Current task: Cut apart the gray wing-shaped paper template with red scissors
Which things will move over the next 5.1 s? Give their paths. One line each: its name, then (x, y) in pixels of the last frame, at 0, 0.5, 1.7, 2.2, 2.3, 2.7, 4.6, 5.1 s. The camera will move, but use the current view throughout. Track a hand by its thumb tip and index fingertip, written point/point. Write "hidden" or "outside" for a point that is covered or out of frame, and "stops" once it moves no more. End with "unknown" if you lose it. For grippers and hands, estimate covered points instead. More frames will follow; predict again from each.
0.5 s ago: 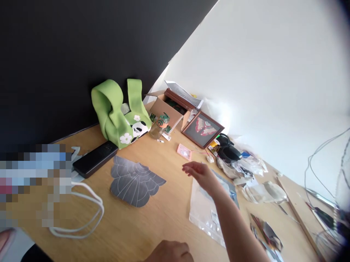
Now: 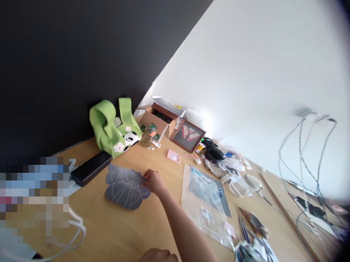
gray wing-shaped paper template: (128, 186) (154, 196) (152, 197) stops
small white paper scrap: (151, 148) (151, 148) (151, 148) (151, 148) (151, 148) (151, 148) hidden (181, 191)
right hand: (143, 186)/(144, 177) (169, 194)/(167, 189) (215, 244)/(216, 232) outside outside outside (148, 150)/(150, 146) (184, 190)/(183, 188)

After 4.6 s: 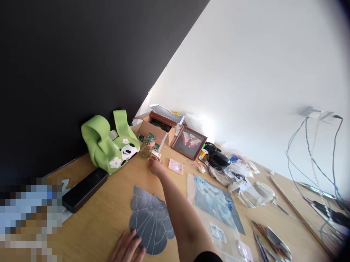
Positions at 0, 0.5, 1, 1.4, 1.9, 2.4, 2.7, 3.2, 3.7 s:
left hand: (137, 257)/(144, 249) outside/(143, 250) unknown
right hand: (147, 162)/(149, 158) (187, 209)/(186, 205) outside (192, 253)/(186, 239) (164, 238)/(163, 221) outside/(163, 244) outside outside outside

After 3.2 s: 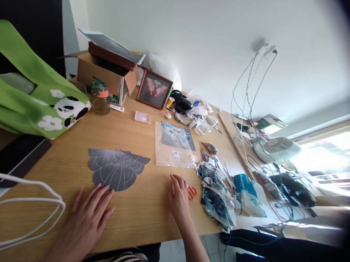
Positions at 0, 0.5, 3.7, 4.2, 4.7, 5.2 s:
left hand: (111, 210)/(114, 192) (111, 208)/(114, 192) (108, 208)/(114, 193) (112, 206)/(114, 192) (105, 208)/(110, 189) (104, 203)/(107, 189)
right hand: (172, 185)/(169, 176) (177, 200)/(173, 202) unknown

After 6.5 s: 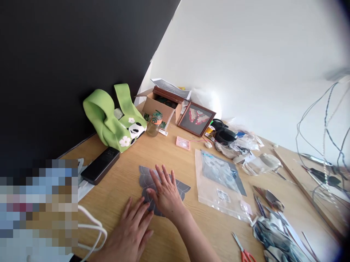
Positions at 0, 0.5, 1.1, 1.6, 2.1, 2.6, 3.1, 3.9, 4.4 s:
gray wing-shaped paper template: (157, 189) (157, 189) (157, 189) (157, 189) (157, 189) (157, 189) (157, 189) (161, 190) (179, 189)
left hand: (149, 229)/(154, 212) (148, 229)/(154, 213) (148, 229)/(154, 214) (149, 228)/(154, 214) (149, 229)/(154, 214) (149, 228)/(153, 215) (149, 231)/(155, 216) (149, 231)/(154, 217) (158, 188)/(148, 171)
right hand: (149, 190)/(150, 172) (165, 189)/(169, 173) (184, 218)/(182, 201) (201, 207)/(193, 190) outside (210, 234)/(197, 219) outside (168, 175)/(169, 174) (192, 182)/(193, 183)

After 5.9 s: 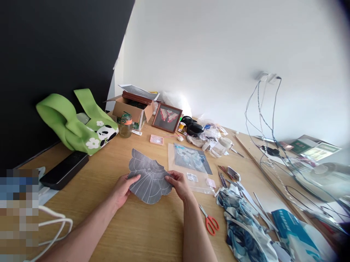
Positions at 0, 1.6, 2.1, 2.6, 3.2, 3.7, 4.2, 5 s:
gray wing-shaped paper template: (150, 177) (135, 162) (132, 159) (131, 154) (134, 153) (141, 157) (143, 159) (148, 164)
red scissors: (210, 222) (208, 220) (169, 194) (235, 181) (150, 188) (150, 189) (152, 187) (148, 192)
left hand: (143, 174)/(143, 175) (136, 171)/(132, 167) (133, 167)/(130, 164) (135, 161)/(130, 157) (136, 161)/(133, 161) (140, 165)/(137, 166) (137, 162)/(138, 164) (144, 166)/(143, 166)
right hand: (167, 176)/(165, 175) (217, 228)/(212, 231) (171, 199)/(171, 200) (236, 163)/(229, 174) (148, 188)/(148, 191) (149, 186)/(148, 193) (150, 184)/(150, 191) (143, 189)/(147, 194)

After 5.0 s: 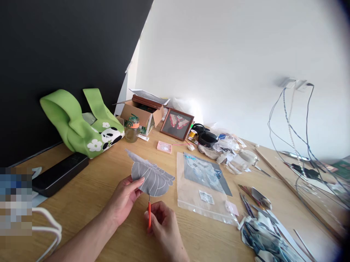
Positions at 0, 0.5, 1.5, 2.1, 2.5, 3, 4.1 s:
gray wing-shaped paper template: (151, 175) (144, 171) (155, 178) (154, 177) (152, 177) (158, 178) (141, 164)
red scissors: (149, 213) (146, 215) (169, 204) (171, 203) (173, 204) (177, 200) (150, 212)
left hand: (146, 178)/(145, 177) (136, 175)/(134, 172) (143, 177)/(142, 173) (145, 184)/(135, 190) (145, 188)/(140, 190) (152, 195)/(146, 185) (144, 178)/(137, 172)
right hand: (143, 209)/(147, 216) (141, 215)/(143, 216) (165, 208)/(165, 197) (167, 206)/(167, 198) (170, 206)/(169, 199) (175, 200)/(174, 195) (147, 209)/(147, 217)

